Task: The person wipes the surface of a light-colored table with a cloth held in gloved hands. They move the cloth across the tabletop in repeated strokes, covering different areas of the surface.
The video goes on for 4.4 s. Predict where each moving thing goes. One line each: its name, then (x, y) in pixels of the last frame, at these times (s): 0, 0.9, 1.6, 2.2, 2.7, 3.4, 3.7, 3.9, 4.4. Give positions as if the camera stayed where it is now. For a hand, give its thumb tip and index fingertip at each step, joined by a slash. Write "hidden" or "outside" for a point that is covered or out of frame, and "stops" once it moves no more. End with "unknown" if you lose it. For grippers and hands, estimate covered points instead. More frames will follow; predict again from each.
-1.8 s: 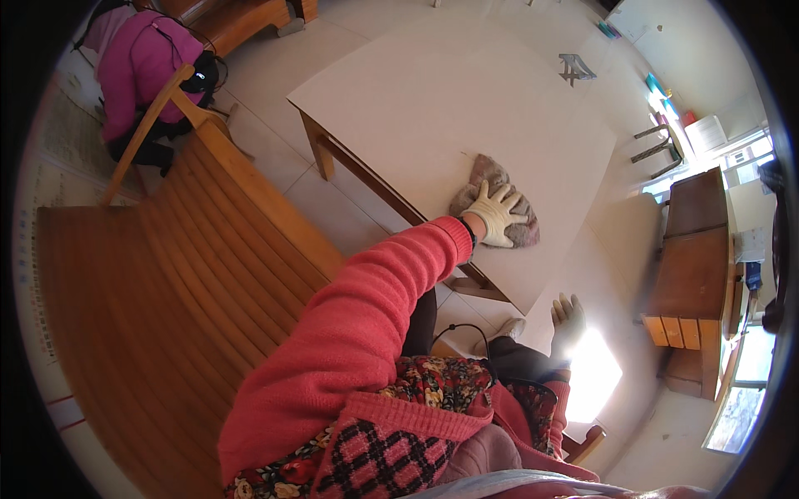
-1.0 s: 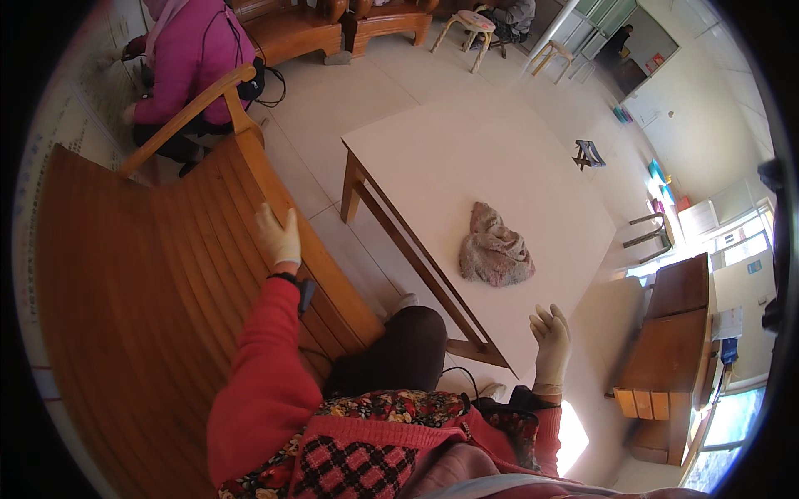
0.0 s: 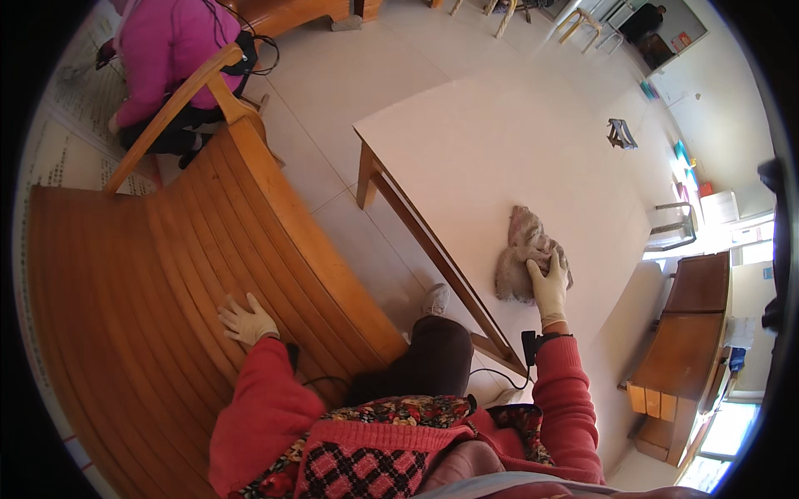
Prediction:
gray-pink cleaning cloth: (529, 256) (460, 210) (545, 182) (559, 156) (550, 115) (440, 102) (406, 140) (434, 175) (537, 209)
left hand: (248, 294)/(226, 297) (252, 302)/(230, 305) (252, 302)/(229, 305) (283, 220)/(251, 223) (281, 224)/(250, 224) (282, 224)/(251, 227) (285, 217)/(253, 221) (286, 215)/(255, 218) unknown
right hand: (529, 263)/(554, 249) (472, 215)/(474, 187) (530, 202)/(554, 187) (548, 162)/(567, 158) (543, 122)/(557, 117) (426, 117)/(431, 95) (408, 176)/(413, 145) (442, 215)/(451, 184) (534, 241)/(550, 217)

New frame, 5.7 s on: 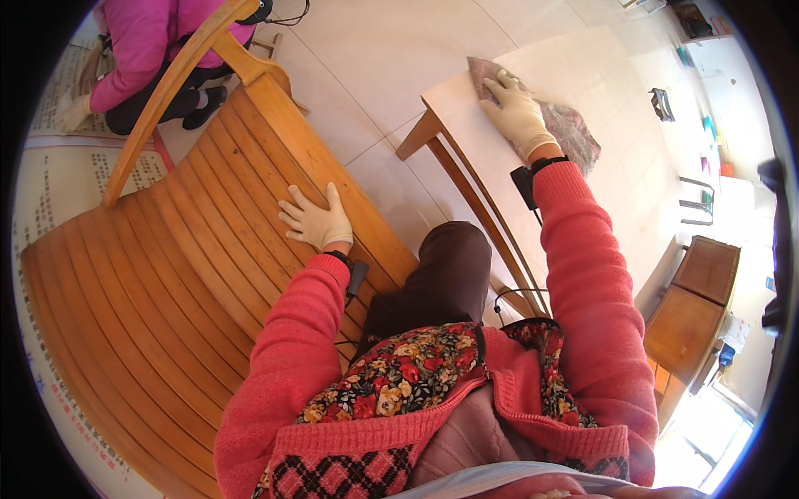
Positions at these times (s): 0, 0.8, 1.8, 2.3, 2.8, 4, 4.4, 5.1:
gray-pink cleaning cloth: (539, 115) (550, 143) (582, 173) (555, 150) (460, 114) (634, 218) (573, 83) (476, 122)
right hand: (483, 100)/(489, 78) (524, 176)/(531, 176) (578, 187)/(583, 179) (542, 171)/(552, 150) (466, 147)/(454, 121) (637, 209)/(643, 199) (563, 97)/(557, 67) (489, 137)/(489, 115)

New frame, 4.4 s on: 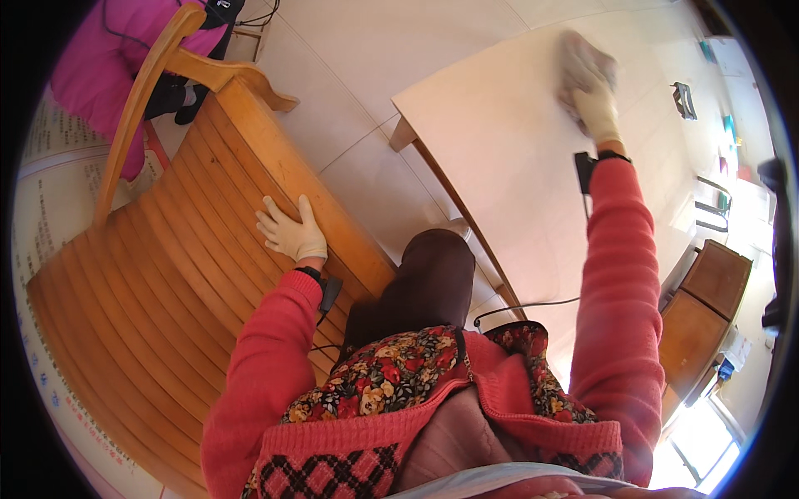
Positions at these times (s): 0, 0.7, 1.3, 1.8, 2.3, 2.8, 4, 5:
gray-pink cleaning cloth: (586, 77) (457, 130) (480, 143) (481, 166) (414, 103) (513, 241) (552, 247) (560, 187)
right hand: (573, 93)/(568, 57) (471, 150)/(473, 121) (504, 142)/(513, 119) (476, 212)/(474, 173) (424, 139)/(408, 117) (511, 280)/(506, 256) (579, 307)/(595, 293) (575, 315)/(584, 303)

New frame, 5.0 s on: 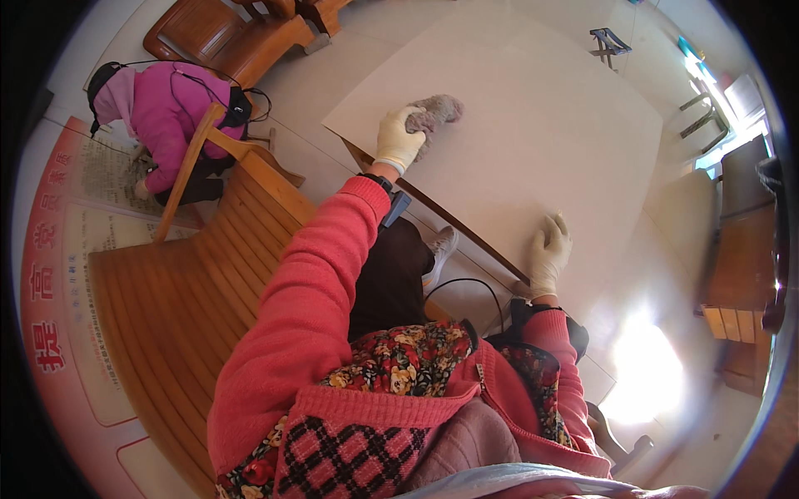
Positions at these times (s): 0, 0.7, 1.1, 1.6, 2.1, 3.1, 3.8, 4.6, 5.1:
gray-pink cleaning cloth: (428, 120) (424, 62) (433, 42) (365, 95) (475, 168) (471, 153) (513, 154) (611, 220) (542, 228)
left hand: (419, 134)/(421, 115) (436, 69)/(419, 52) (437, 49)/(425, 32) (367, 107)/(356, 86) (471, 194)/(476, 163) (472, 178)/(471, 144) (512, 174)/(509, 138) (590, 232)/(612, 210) (511, 241)/(541, 216)
right hand: (543, 234)/(548, 219) (540, 239)/(544, 222) (541, 246)/(544, 228) (541, 233)/(545, 218) (543, 226)/(546, 214) (569, 233)/(567, 219) (641, 306)/(640, 288) (639, 300)/(636, 280) (631, 300)/(628, 284)

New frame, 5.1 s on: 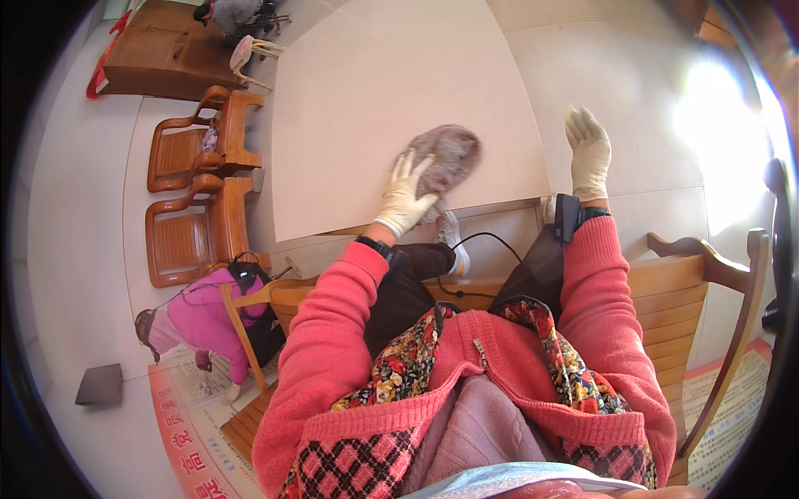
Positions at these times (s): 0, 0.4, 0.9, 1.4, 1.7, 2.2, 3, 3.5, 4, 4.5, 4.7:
gray-pink cleaning cloth: (442, 162) (352, 166) (420, 155) (480, 158) (371, 128) (303, 64) (455, 19) (520, 120) (479, 185) (380, 158) (438, 151)
left hand: (434, 197)/(431, 156) (367, 178)/(341, 159) (424, 187)/(411, 146) (458, 188)/(469, 152) (361, 132)/(358, 118) (297, 63)/(293, 55) (456, 33)/(452, 7) (517, 143)/(541, 116) (443, 205)/(467, 187) (389, 175)/(377, 151) (438, 180)/(436, 151)
right hand: (594, 118)/(579, 107) (586, 117)/(573, 108) (581, 109)/(567, 101) (583, 110)/(568, 102) (584, 111)/(570, 103) (584, 118)/(570, 109) (592, 125)/(579, 120) (600, 124)/(588, 116) (595, 135)/(587, 128) (611, 149)/(603, 139) (611, 163)/(603, 151)

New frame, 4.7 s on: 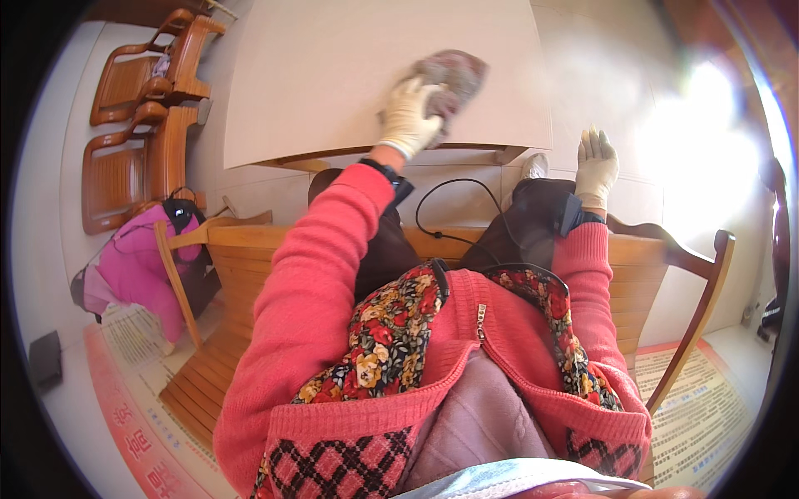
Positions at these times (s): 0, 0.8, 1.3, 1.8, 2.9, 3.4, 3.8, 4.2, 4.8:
gray-pink cleaning cloth: (443, 87) (350, 88) (300, 103) (268, 118) (375, 95) (306, 105) (264, 122) (318, 100) (346, 90)
left hand: (436, 116)/(441, 87) (358, 106)/(345, 83) (311, 110)/(292, 97) (280, 121)/(261, 112) (392, 110)/(373, 83) (317, 121)/(298, 101) (279, 127)/(259, 117) (340, 112)/(319, 91) (362, 111)/(345, 85)
right hand: (607, 142)/(598, 130) (600, 133)/(592, 126) (602, 135)/(595, 129) (605, 135)/(598, 129) (597, 129)/(590, 123) (601, 132)/(593, 126) (607, 130)/(603, 126) (572, 85)/(567, 75) (463, 84)/(454, 80)

